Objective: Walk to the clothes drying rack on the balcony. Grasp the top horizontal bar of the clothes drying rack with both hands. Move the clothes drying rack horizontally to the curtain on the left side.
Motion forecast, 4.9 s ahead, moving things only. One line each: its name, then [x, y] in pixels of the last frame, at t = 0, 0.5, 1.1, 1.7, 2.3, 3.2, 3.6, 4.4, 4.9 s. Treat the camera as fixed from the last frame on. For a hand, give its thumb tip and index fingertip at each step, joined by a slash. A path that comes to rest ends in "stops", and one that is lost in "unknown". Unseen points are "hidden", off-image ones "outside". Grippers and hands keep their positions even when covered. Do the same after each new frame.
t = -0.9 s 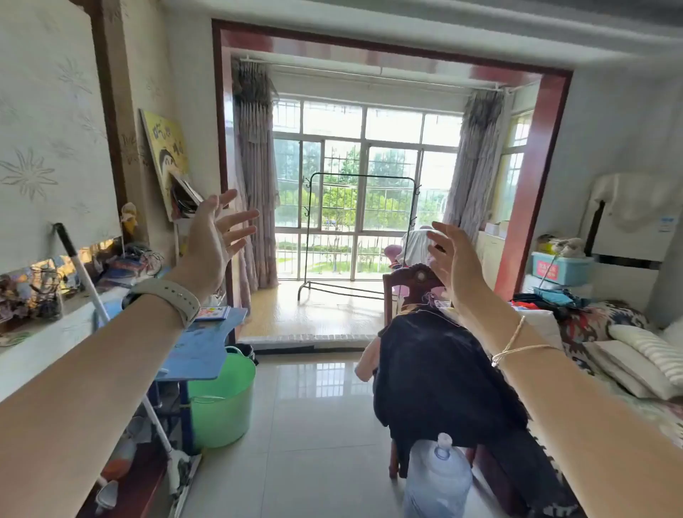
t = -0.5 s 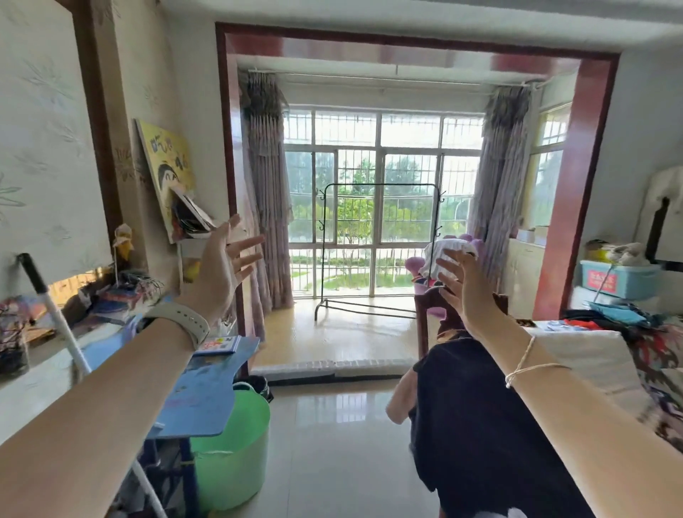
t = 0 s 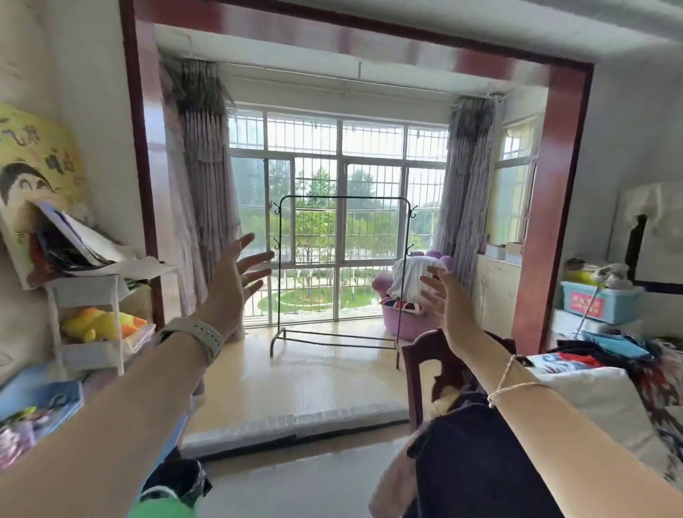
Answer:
black metal clothes drying rack: [345, 197] [345, 197] [345, 197] [345, 197] [345, 197] [330, 198] [334, 199] [320, 198] [303, 197]
left hand: [238, 240]/[256, 234] [288, 216]/[296, 215] [323, 211]/[329, 211] [293, 211]/[296, 212] [283, 198]/[284, 199] [279, 215]/[280, 215] [281, 214]/[282, 219] [272, 215]/[273, 220] [255, 214]/[258, 221]
right hand: [436, 271]/[420, 271] [380, 231]/[375, 231] [376, 228]/[373, 228] [345, 211]/[341, 211] [321, 191]/[319, 191] [302, 196]/[304, 198] [297, 196]/[303, 199] [289, 196]/[297, 199] [274, 195]/[282, 198]

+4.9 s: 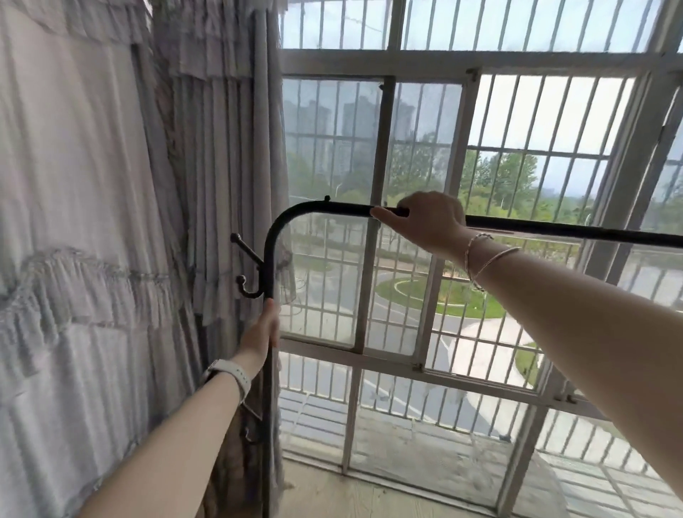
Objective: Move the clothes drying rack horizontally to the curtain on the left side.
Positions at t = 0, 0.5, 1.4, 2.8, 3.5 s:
black metal clothes drying rack: [534, 228] [416, 214] [205, 204] outside outside
left hand: [271, 297]/[275, 333] [150, 312]/[159, 347] outside unknown
right hand: [373, 210]/[415, 231] [260, 202]/[306, 222] outside/[62, 219] outside outside

